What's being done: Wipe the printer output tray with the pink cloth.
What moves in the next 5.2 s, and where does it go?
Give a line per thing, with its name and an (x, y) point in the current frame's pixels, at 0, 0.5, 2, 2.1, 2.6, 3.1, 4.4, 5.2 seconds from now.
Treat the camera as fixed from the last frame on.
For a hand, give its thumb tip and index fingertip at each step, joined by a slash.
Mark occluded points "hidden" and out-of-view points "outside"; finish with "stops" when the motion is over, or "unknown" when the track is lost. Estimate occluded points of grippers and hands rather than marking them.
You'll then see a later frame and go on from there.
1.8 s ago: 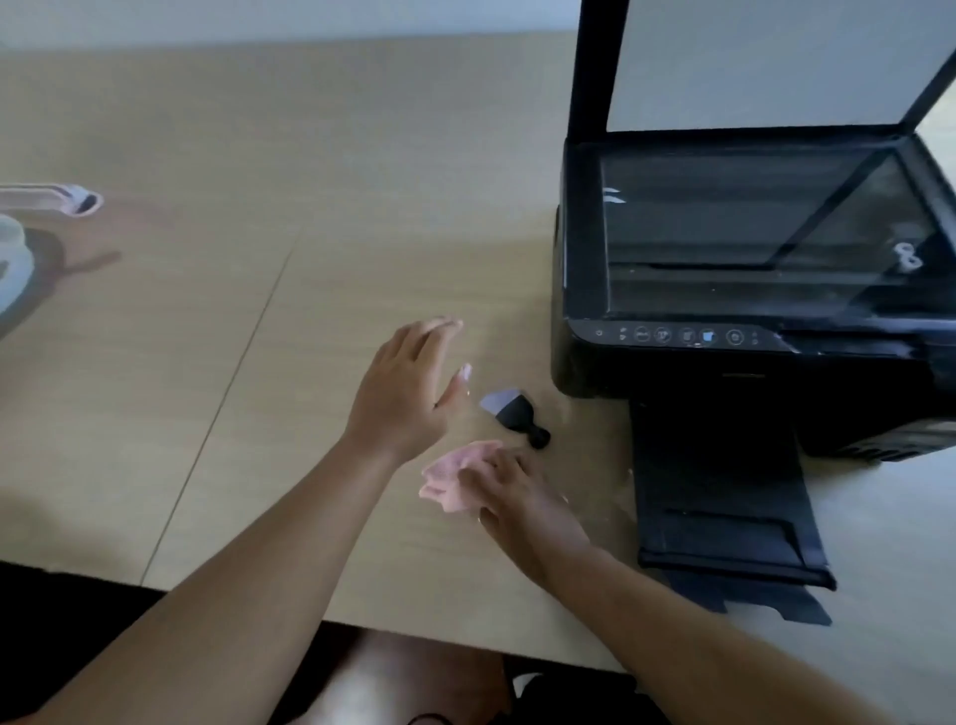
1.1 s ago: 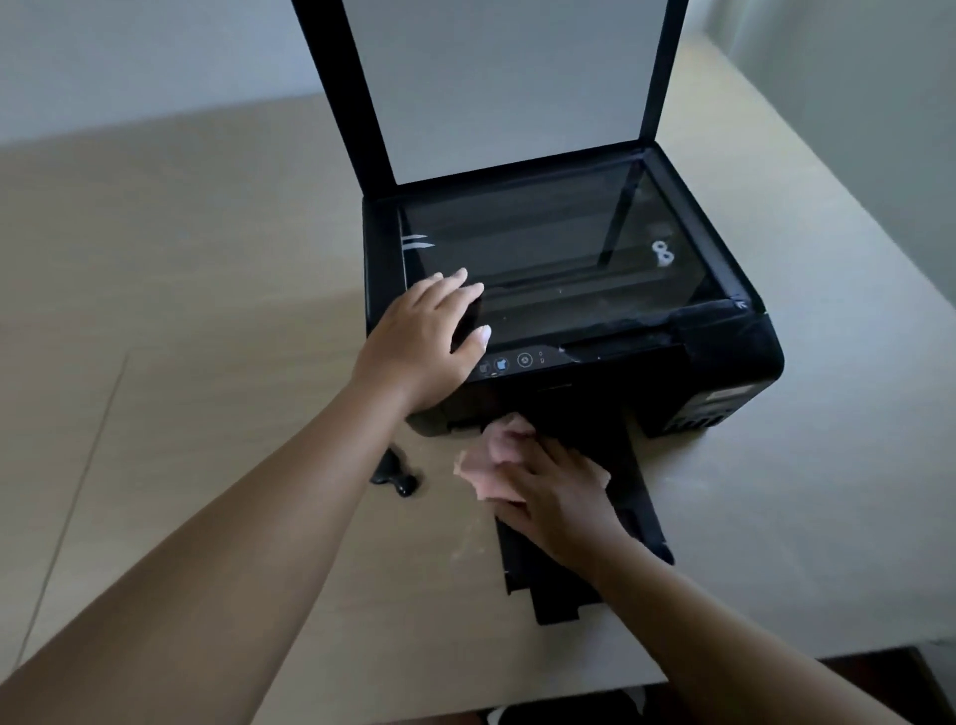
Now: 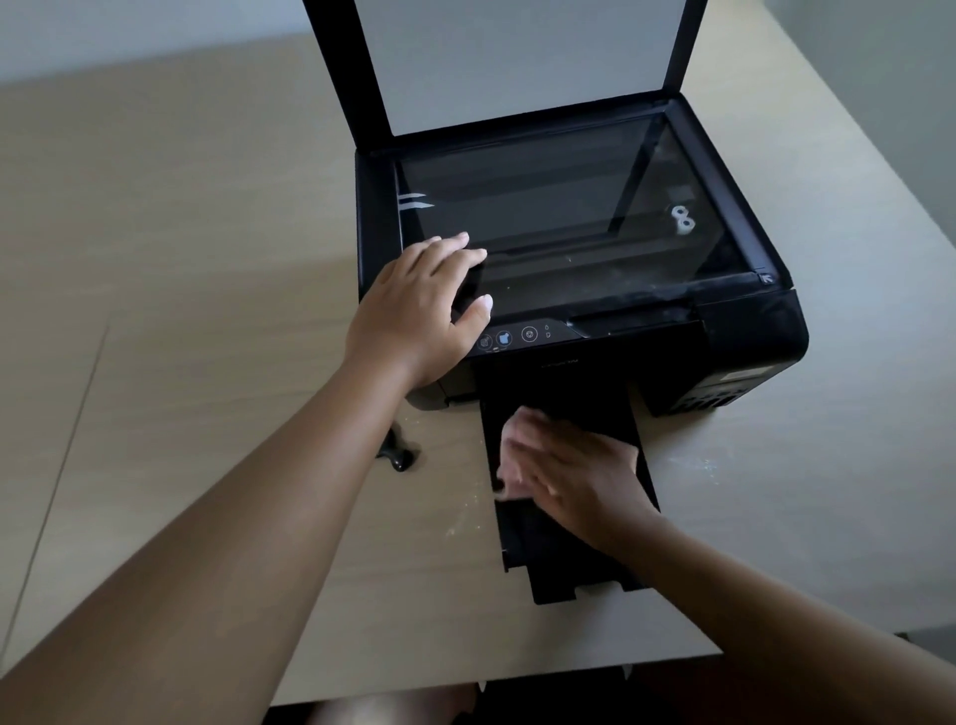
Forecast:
pink cloth: (526, 448) (584, 413) (553, 481) (559, 486) (584, 534) (533, 506) (652, 566) (556, 567)
right hand: (526, 454)/(518, 449) (585, 440)/(570, 415) (536, 510)/(544, 507) (548, 516)/(554, 515) (572, 547)/(563, 541) (507, 536)/(499, 545) (599, 570)/(595, 562) (549, 537)/(544, 516)

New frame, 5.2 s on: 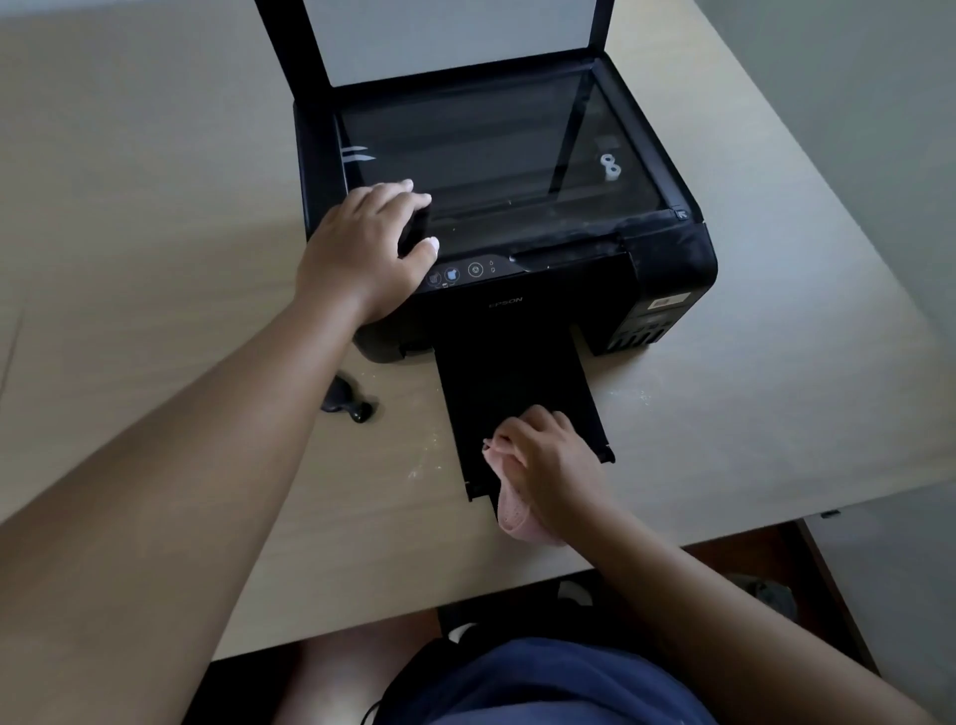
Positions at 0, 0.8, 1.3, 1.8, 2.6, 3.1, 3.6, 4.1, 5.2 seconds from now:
pink cloth: (514, 490) (540, 376) (511, 348) (509, 344) (533, 427) (542, 420) (586, 429) (563, 415) (537, 372)
black output tray end flap: (542, 493) (542, 493) (542, 493) (542, 493) (542, 493) (542, 493) (542, 493) (528, 456) hidden
left hand: (429, 237)/(425, 195) (428, 239)/(426, 196) (428, 240)/(426, 199) (427, 236)/(427, 195) (427, 238)/(427, 195) (427, 235)/(425, 195) (508, 531)/(480, 455) (479, 451)/(455, 423) (404, 243)/(396, 199)
right hand: (506, 465)/(501, 447) (550, 397)/(531, 365) (527, 360)/(501, 336) (521, 367)/(496, 342) (550, 453)/(519, 438) (559, 434)/(533, 428) (614, 442)/(581, 417) (586, 431)/(560, 408) (544, 401)/(530, 370)

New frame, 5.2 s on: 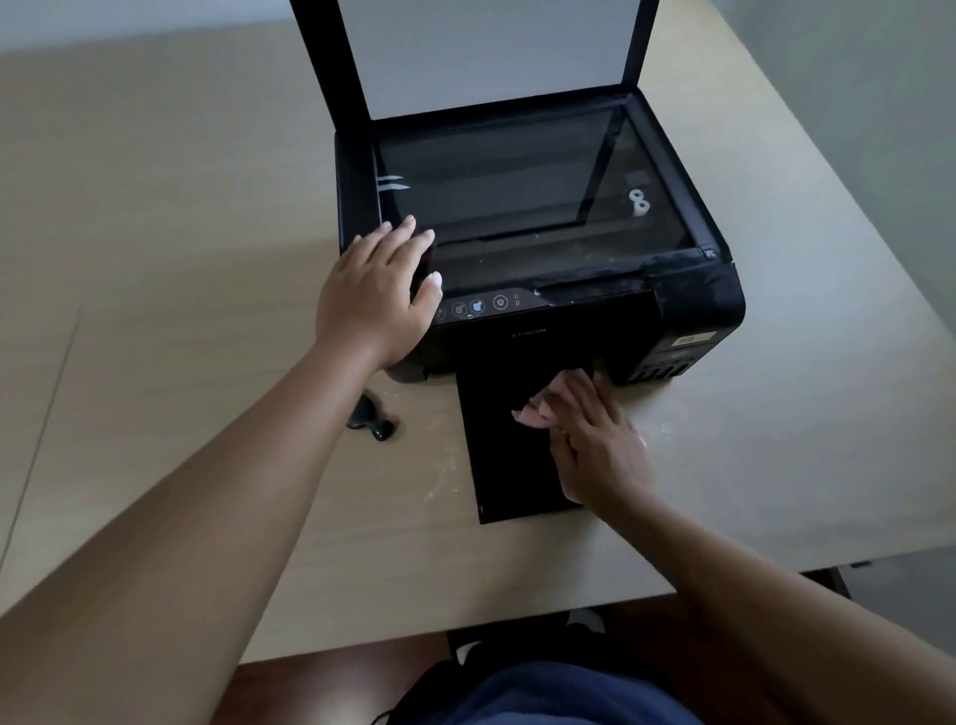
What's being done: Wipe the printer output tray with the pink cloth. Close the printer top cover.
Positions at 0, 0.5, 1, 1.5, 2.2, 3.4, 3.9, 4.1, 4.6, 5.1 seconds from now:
pink cloth: (556, 401) (538, 377) (512, 387) (518, 404) (555, 426) (308, 530) (313, 531) (312, 526) (266, 525) (266, 525)
left hand: (431, 274)/(425, 231) (428, 274)/(423, 233) (431, 272)/(424, 233) (430, 274)/(425, 233) (517, 400)/(509, 374) (215, 549)/(180, 533) (266, 566)/(229, 511) (298, 582)/(254, 514) (399, 516)/(371, 434) (488, 368)/(465, 289)
right hand: (561, 431)/(549, 398) (546, 405)/(527, 375) (528, 408)/(512, 381) (534, 429)/(512, 403) (601, 415)/(609, 408) (310, 511)/(293, 477) (323, 554)/(309, 499) (313, 552)/(289, 496) (452, 517)/(448, 444) (598, 321)/(604, 275)

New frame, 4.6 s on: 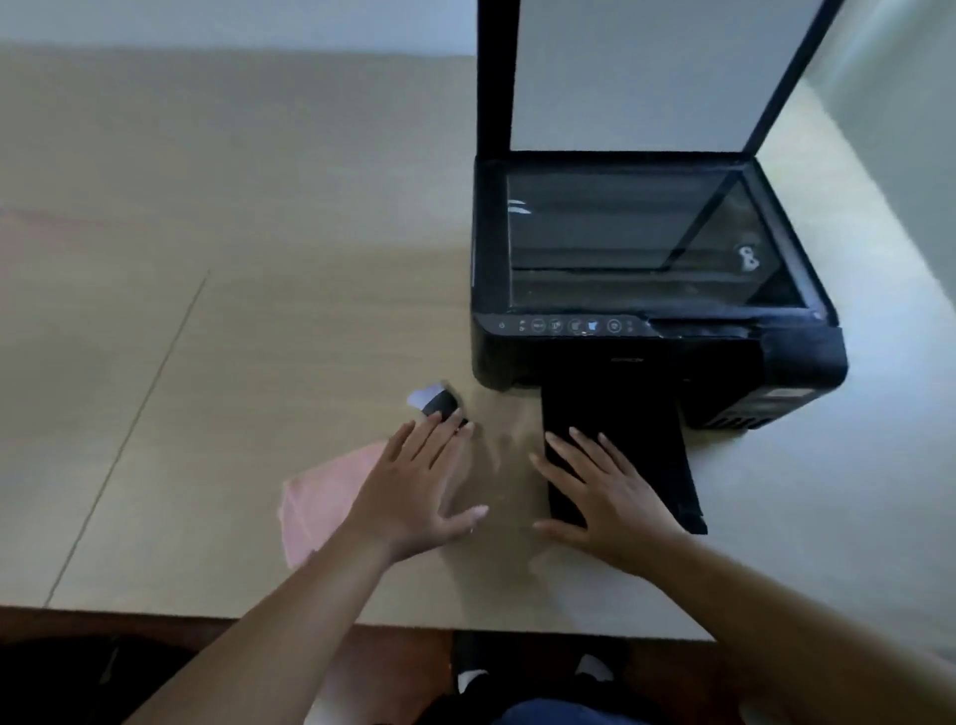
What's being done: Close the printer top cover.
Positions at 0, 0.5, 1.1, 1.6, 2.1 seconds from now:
printer top cover: (642, 72) (642, 72) (642, 72) (617, 83) (607, 246)
left hand: (483, 510)/(466, 428) (601, 385)/(590, 310) outside outside (607, 277)/(591, 255)
right hand: (535, 521)/(535, 452) (716, 361)/(725, 320) outside outside (767, 292)/(750, 262)

